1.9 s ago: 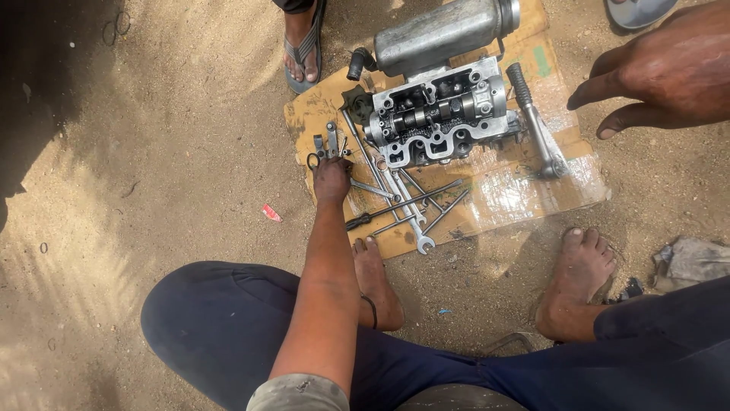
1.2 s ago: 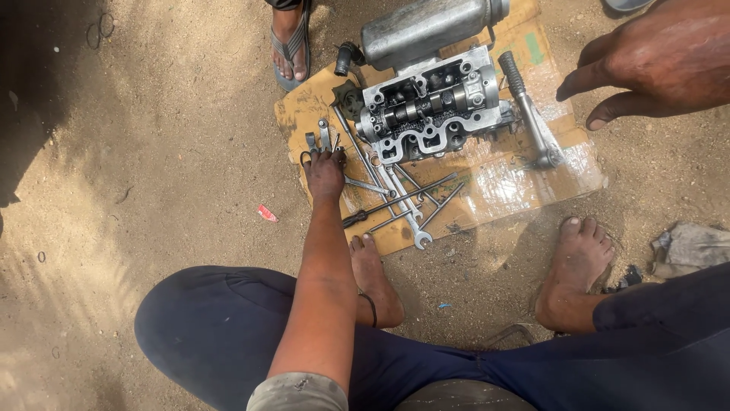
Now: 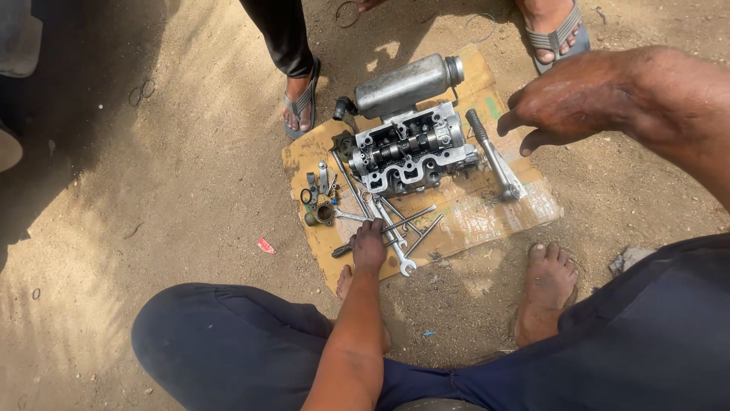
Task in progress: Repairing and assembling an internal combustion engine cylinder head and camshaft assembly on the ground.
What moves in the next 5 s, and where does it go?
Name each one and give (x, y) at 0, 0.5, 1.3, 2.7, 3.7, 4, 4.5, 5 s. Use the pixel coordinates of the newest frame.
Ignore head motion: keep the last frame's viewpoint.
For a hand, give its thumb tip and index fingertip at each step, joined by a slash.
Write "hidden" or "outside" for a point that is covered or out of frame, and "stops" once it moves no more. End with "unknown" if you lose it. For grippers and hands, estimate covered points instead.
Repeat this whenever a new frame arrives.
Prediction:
long black-handled screwdriver: (384, 229) (390, 217) (399, 209) (411, 209) (412, 206) (412, 204) (393, 182) (363, 146)
left hand: (377, 238)/(380, 225) (378, 235)/(384, 218) (400, 218)/(404, 200) (413, 213)/(410, 199) (413, 211)/(412, 198) (413, 212)/(412, 203) (395, 190)/(395, 169) (357, 150)/(362, 137)
right hand: (529, 158)/(503, 132) (546, 141)/(522, 109) (451, 52)/(450, 31) (451, 115)/(441, 116) (452, 115)/(443, 116) (455, 115)/(447, 116) stops

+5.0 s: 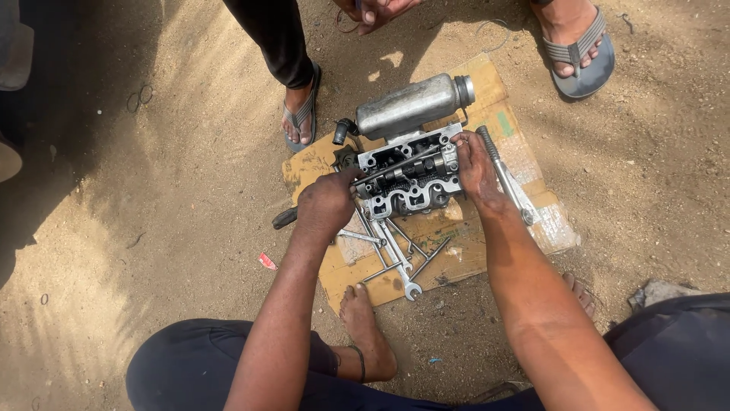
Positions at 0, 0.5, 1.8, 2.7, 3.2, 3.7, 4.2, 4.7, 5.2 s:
left hand: (353, 189)/(359, 174) (361, 192)/(368, 182) (374, 188)/(375, 181) (373, 188)/(373, 182) (372, 187)/(373, 183) (374, 188)/(375, 183) (370, 195)/(377, 183) (369, 198)/(363, 194) (357, 195)/(362, 187)

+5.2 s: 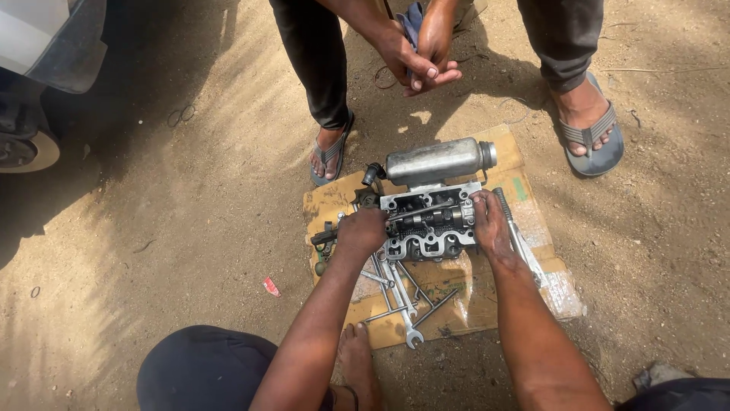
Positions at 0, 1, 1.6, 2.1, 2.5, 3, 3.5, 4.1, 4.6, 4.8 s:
left hand: (381, 229)/(386, 223) (394, 225)/(392, 222) (395, 229)/(396, 225) (393, 229)/(396, 223) (391, 229)/(394, 223) (393, 220)/(389, 218) (392, 220)/(391, 216) (392, 224)/(395, 218) (399, 226)/(385, 199) (396, 228)/(383, 205)

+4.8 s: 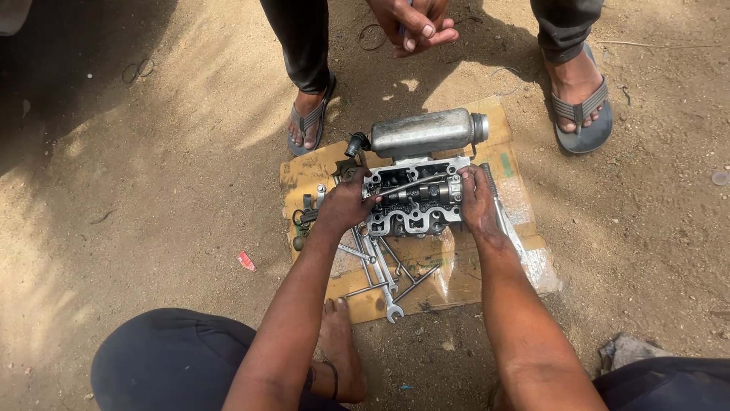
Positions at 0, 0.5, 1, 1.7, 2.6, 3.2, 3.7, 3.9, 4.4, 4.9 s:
left hand: (380, 199)/(367, 174) (355, 209)/(357, 199) (355, 194)/(354, 187) (359, 197)/(357, 190) (359, 197)/(358, 189) (358, 198)/(357, 190) (365, 199)/(341, 200) stops
right hand: (468, 174)/(461, 171) (471, 175)/(464, 173) (469, 176)/(463, 173) (470, 175)/(462, 172) (470, 174)/(462, 173) (470, 176)/(463, 172) (471, 176)/(475, 167) (470, 176)/(466, 168) stops

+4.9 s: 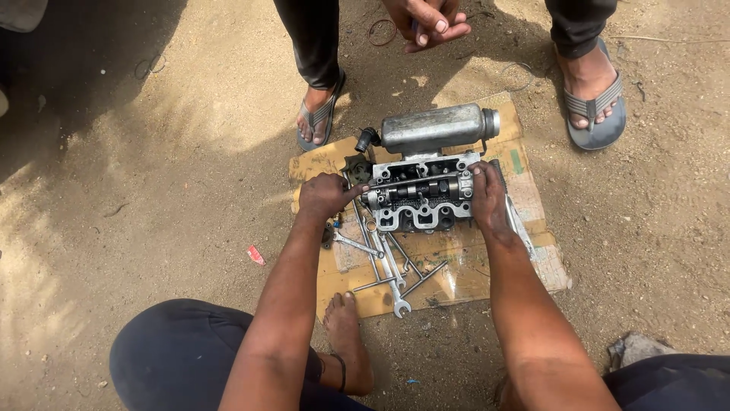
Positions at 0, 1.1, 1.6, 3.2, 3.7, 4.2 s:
long black-handled screwdriver: (379, 186) (379, 185) (379, 182) (370, 167) hidden hidden
left hand: (368, 188)/(343, 196) (359, 175)/(345, 190) (360, 174)/(344, 187) (344, 168)/(341, 170) unknown
right hand: (479, 170)/(471, 168) (482, 168)/(474, 166) (484, 167)/(475, 166) (484, 147)/(480, 143) (481, 151)/(476, 147) (475, 154)/(474, 149)

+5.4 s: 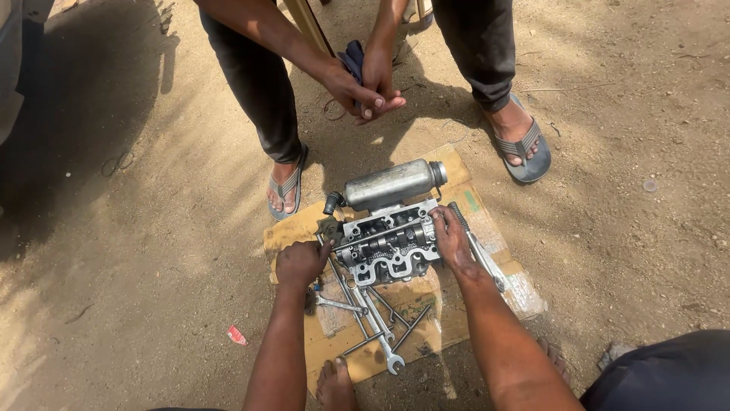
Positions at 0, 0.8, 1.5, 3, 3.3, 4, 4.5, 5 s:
long black-handled screwdriver: (354, 243) (349, 251) (352, 249) (354, 246) (351, 245) (341, 244) (311, 246) (362, 254)
left hand: (334, 242)/(319, 258) (334, 246)/(317, 267) (334, 247)/(318, 270) (334, 244)/(322, 263) (331, 244)/(321, 258) (324, 244)/(310, 264) (291, 257)/(283, 283) (359, 283)/(357, 299)
right hand: (436, 214)/(432, 212) (435, 216)/(432, 214) (437, 217)/(433, 215) (453, 211)/(432, 211) (458, 210)/(432, 210) (456, 211)/(440, 208) (491, 212)/(464, 204) (502, 211)/(471, 194)

